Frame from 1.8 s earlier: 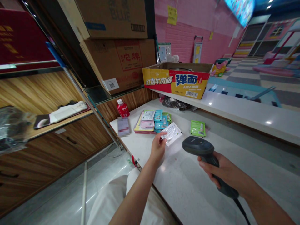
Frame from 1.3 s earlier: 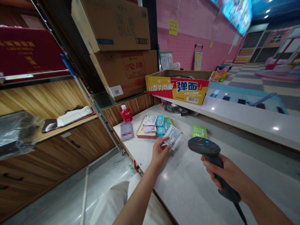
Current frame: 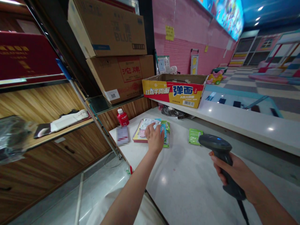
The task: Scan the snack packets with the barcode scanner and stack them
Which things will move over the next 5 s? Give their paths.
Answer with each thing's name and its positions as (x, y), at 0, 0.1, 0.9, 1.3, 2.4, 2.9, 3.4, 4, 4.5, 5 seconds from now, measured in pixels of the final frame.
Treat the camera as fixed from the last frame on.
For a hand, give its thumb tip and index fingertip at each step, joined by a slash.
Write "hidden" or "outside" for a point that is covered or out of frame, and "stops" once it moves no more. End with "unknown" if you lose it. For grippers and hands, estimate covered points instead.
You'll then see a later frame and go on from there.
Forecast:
black barcode scanner: (222, 153) (229, 150) (228, 148) (213, 157) (201, 164) (203, 162) (203, 162) (216, 154) (226, 149) (219, 151)
green snack packet: (195, 137) (195, 137) (196, 136) (164, 138) (160, 140) (146, 124) (147, 126) (148, 128) stops
silver-white snack packet: hidden hidden hidden (195, 137) (195, 137) (195, 137) (195, 137) (195, 137) (197, 135) (184, 140)
left hand: (163, 131)/(162, 126) (171, 134)/(171, 128) (194, 139)/(191, 138) (163, 143)/(159, 145) (158, 144)/(157, 145) (141, 126)/(141, 125) (142, 128)/(141, 127) (170, 132)/(171, 128) (198, 139)/(190, 133) (179, 140)/(178, 138)
right hand: (209, 156)/(211, 156) (214, 151)/(217, 152) (215, 150)/(217, 151) (202, 162)/(202, 159) (192, 171)/(193, 171) (194, 168)/(194, 168) (194, 167)/(194, 168) (205, 156)/(209, 159) (213, 150)/(217, 152) (208, 153)/(209, 155)

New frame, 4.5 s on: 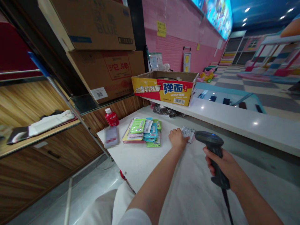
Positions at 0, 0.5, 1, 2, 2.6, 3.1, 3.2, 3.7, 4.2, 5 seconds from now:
black barcode scanner: (214, 148) (207, 151) (191, 166) (192, 164) (194, 161) (192, 162) (192, 162) (212, 151) (218, 146) (197, 160)
silver-white snack packet: (187, 134) (174, 140) (155, 144) (156, 144) (137, 123) stops
pink snack packet: hidden (186, 138) (186, 138) (186, 138) (186, 138) (186, 138) (186, 138) (186, 138) (186, 135) (149, 142)
left hand: (188, 138)/(181, 132) (169, 140)/(169, 138) (151, 145)/(149, 146) (153, 146)/(149, 145) (132, 125)/(129, 125) (132, 127)/(128, 127) (132, 127)/(128, 127) (171, 138)/(172, 132) (187, 143)/(185, 140) (148, 143)/(147, 142)
right hand: (201, 149)/(205, 151) (196, 154)/(198, 155) (182, 175)/(184, 172) (183, 172)/(186, 171) (185, 170)/(186, 169) (184, 170)/(185, 169) (183, 170)/(185, 169) (201, 152)/(203, 154) (205, 149)/(207, 150) (187, 165)/(188, 162)

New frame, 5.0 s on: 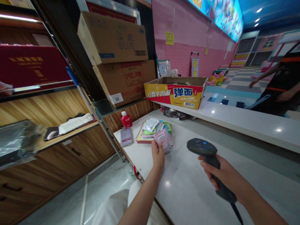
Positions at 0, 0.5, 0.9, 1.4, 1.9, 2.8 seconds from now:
black barcode scanner: (209, 157) (202, 162) (203, 162) (204, 160) stops
pink snack packet: (163, 139) (161, 139) (161, 140) (158, 138) (151, 120) (151, 123)
left hand: (161, 141)/(160, 140) (160, 143)/(159, 141) (160, 143)/(159, 141) (155, 139)/(153, 137) (148, 120)/(147, 118) (154, 128)/(148, 122)
right hand: (199, 161)/(200, 160) (194, 169)/(196, 169) (194, 169)/(197, 169) (195, 166)/(196, 167) stops

